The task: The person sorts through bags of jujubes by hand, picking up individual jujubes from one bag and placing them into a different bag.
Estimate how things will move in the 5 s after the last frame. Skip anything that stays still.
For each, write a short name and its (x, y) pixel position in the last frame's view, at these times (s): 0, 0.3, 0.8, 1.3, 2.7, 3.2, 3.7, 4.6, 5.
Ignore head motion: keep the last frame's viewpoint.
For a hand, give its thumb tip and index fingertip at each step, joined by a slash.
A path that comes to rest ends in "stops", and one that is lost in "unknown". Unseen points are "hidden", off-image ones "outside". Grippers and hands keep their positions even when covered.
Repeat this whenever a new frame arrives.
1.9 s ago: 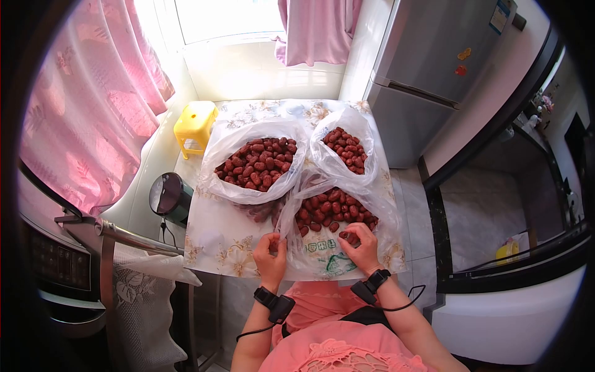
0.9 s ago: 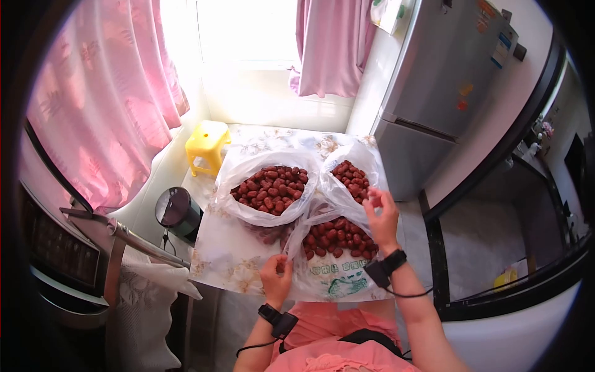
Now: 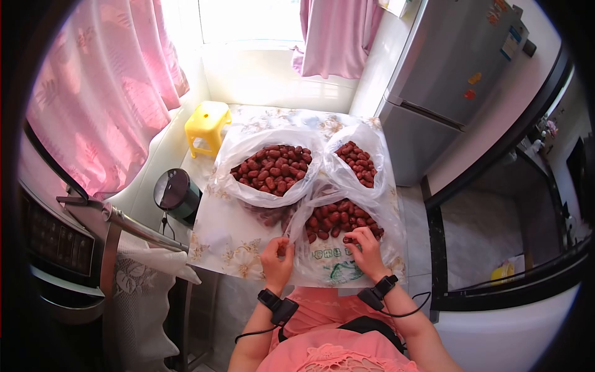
dark red jujube: (348, 240) (351, 248) (354, 246) (356, 243) (351, 253) (355, 245) stops
right hand: (347, 246)/(348, 238) (349, 251)/(354, 247) (349, 251)/(356, 245) (356, 247)/(355, 237) (345, 256)/(356, 249) (353, 249)/(355, 240) stops

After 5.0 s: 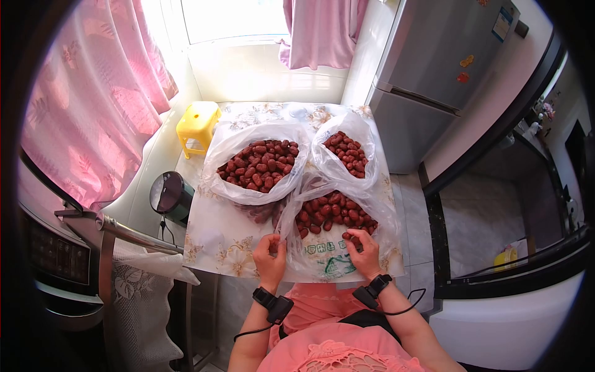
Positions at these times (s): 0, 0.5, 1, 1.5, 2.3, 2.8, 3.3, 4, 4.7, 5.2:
dark red jujube: (347, 236) (345, 241) (342, 246) (369, 168) hidden hidden hidden hidden hidden hidden
dark red jujube: hidden hidden hidden hidden (352, 231) (348, 240) (345, 244) (342, 245) (334, 236) hidden
right hand: (346, 241)/(350, 233) (342, 246)/(350, 238) (341, 249)/(343, 242) (364, 177)/(370, 167) (351, 240)/(352, 227) (345, 247)/(349, 237) (340, 249)/(346, 240) (339, 251)/(345, 241) (333, 240)/(337, 230) (314, 202)/(315, 185)

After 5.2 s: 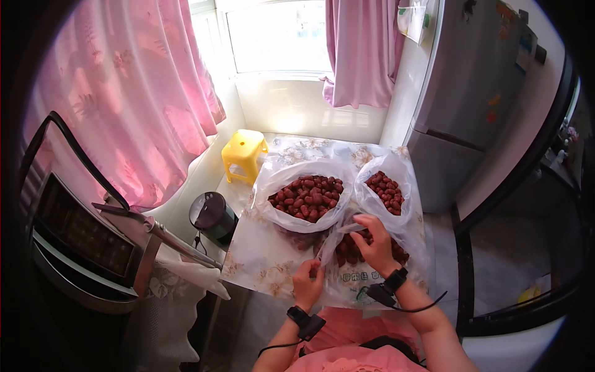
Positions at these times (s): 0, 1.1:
left hand: (320, 268)/(318, 263) (386, 267)/(385, 260)
right hand: (355, 234)/(358, 218) (397, 266)/(399, 258)

